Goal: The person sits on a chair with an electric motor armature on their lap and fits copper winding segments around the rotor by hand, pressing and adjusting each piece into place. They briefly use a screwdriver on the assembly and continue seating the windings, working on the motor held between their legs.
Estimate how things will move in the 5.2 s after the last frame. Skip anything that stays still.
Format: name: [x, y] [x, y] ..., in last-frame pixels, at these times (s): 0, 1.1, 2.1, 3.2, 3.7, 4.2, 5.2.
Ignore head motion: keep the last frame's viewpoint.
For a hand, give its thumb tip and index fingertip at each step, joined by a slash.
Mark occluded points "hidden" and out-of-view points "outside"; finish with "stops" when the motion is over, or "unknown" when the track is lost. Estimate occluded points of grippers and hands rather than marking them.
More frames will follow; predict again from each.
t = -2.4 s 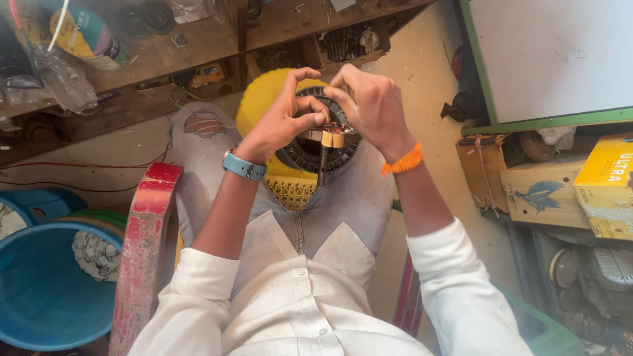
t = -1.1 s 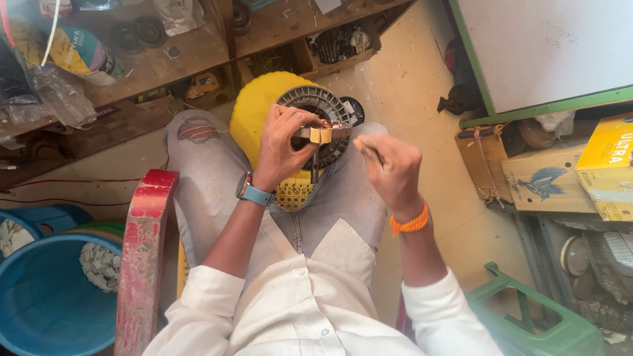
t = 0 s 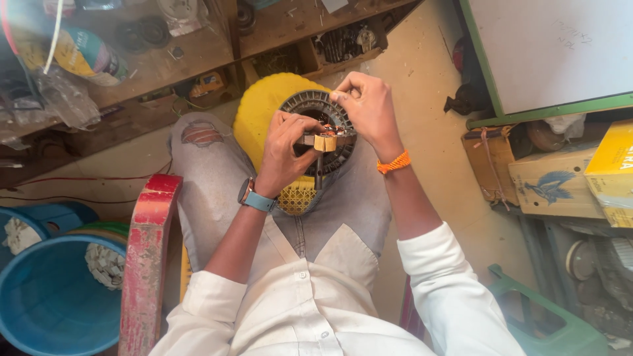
thin dark winding tool: [348, 93] [327, 173] [321, 190] [340, 117] [340, 89] [329, 165] [364, 148]
left hand: [322, 151]/[319, 131] [315, 128]/[316, 92] [313, 131]/[318, 111] [315, 147]/[324, 130] [316, 125]/[309, 86] [314, 127]/[317, 72] [315, 145]/[322, 130]
right hand: [334, 97]/[341, 100] [314, 165]/[319, 164] [309, 184]/[312, 189] [332, 114]/[332, 111] [328, 85]/[330, 84] [315, 156]/[318, 153] [352, 136]/[356, 133]

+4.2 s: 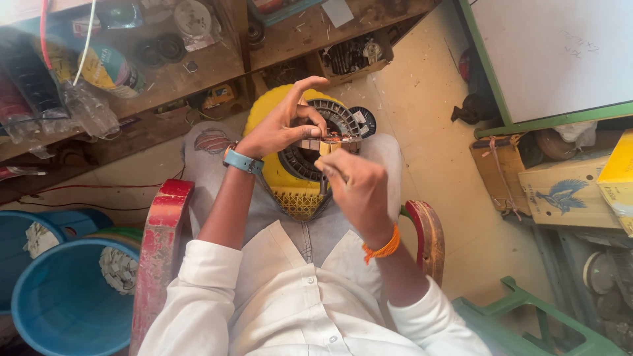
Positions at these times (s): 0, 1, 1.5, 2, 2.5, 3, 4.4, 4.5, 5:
motor armature with copper windings and shaft: [331, 142] [329, 145] [329, 142] [330, 144] [325, 142] [325, 136] [320, 134] [322, 139] [326, 143]
thin dark winding tool: [335, 170] [369, 153] [344, 98] [333, 174] [344, 180] [373, 163] hidden hidden [325, 179]
left hand: [321, 135]/[324, 82] [322, 152]/[329, 137] [318, 116]/[314, 82] [319, 134]/[329, 112] [310, 139]/[319, 123] [323, 144]/[324, 126] [316, 114]/[307, 93] [317, 120]/[312, 95] [317, 132]/[315, 107]
right hand: [322, 162]/[325, 159] [358, 142]/[362, 139] [333, 95]/[336, 94] [319, 167]/[321, 164] [337, 174]/[338, 172] [361, 156]/[363, 149] [326, 90]/[324, 87] [336, 106]/[334, 104] [309, 171]/[312, 168]

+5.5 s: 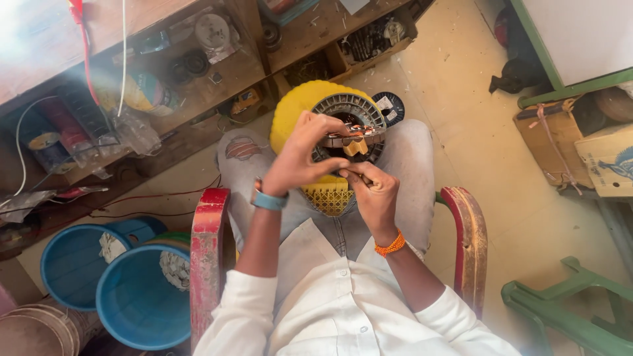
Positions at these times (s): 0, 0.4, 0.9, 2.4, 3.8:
thin dark winding tool: [360, 177] [364, 167] [359, 168] [367, 180] [404, 159]
left hand: [346, 165]/[343, 134] [351, 158]/[344, 131] [351, 133]/[341, 132] [342, 136]/[337, 133] [345, 174]/[324, 141]
right hand: [346, 171]/[346, 168] [349, 161]/[349, 156] [343, 162]/[343, 156] [351, 176]/[352, 177] [398, 158]/[396, 156]

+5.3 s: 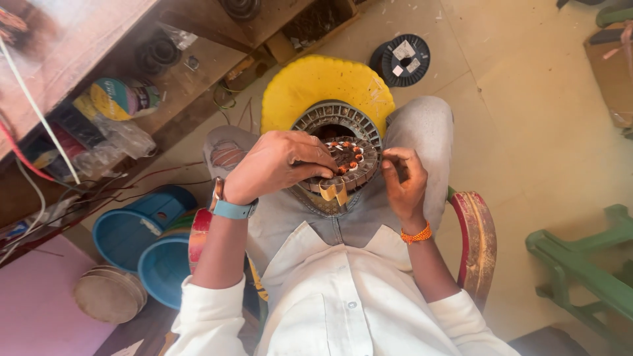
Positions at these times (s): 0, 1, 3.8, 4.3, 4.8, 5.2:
thin dark winding tool: [398, 163] [396, 162] hidden hidden hidden [392, 140]
right hand: [384, 160]/[387, 153] [387, 162]/[388, 155] [375, 115]/[373, 105] [384, 116]/[382, 106] [389, 120]/[387, 110] [382, 129]/[373, 121]

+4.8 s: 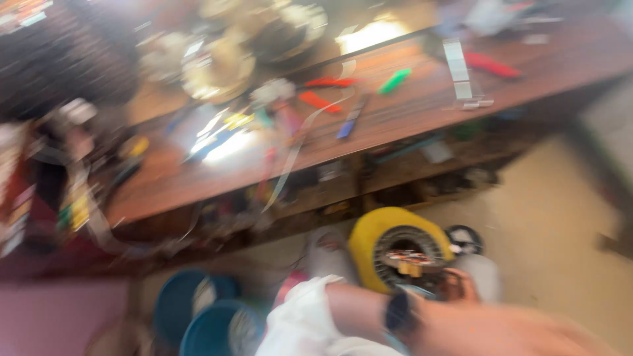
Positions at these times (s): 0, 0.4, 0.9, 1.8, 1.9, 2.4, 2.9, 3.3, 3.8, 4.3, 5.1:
thin dark winding tool: hidden [454, 280] [476, 309] [449, 323] [451, 312] [438, 252] [427, 237] [425, 287] [437, 313] [476, 316] [458, 309]
right hand: [453, 265]/[452, 260] [447, 266]/[441, 262] [468, 303]/[464, 300] [434, 310]/[438, 311] [435, 300]/[440, 300] [423, 250]/[428, 249] [412, 233]/[419, 232] [411, 278]/[420, 281] [420, 304]/[423, 309] [460, 302]/[464, 305] [443, 300]/[444, 297]

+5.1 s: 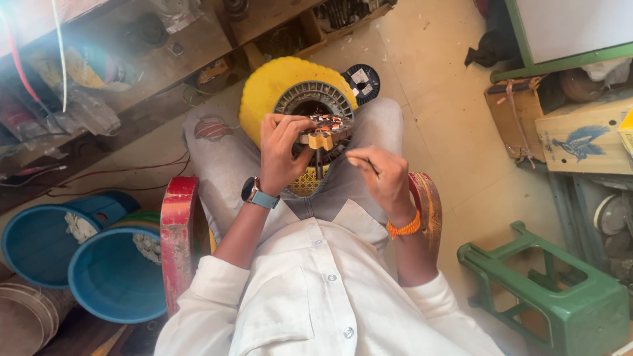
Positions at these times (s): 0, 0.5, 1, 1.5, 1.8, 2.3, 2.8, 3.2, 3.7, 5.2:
thin dark winding tool: [366, 162] [350, 122] [330, 94] [327, 152] [326, 160] [345, 168] [365, 165] [342, 109] [327, 96] [350, 146]
left hand: [307, 144]/[311, 126] [305, 144]/[310, 125] [292, 112]/[287, 77] [310, 125]/[305, 66] [308, 126]/[304, 61] [307, 135]/[317, 105] [310, 145]/[313, 128] [305, 144]/[308, 127] [304, 118]/[291, 73] [309, 146]/[312, 129]
right hand: [351, 158]/[352, 155] [334, 119]/[337, 115] [314, 94]/[320, 90] [310, 146]/[320, 144] [311, 156]/[315, 152] [333, 163]/[338, 164] [349, 156]/[354, 156] [326, 109]/[333, 107] [311, 96]/[319, 96] [337, 140]/[338, 136]

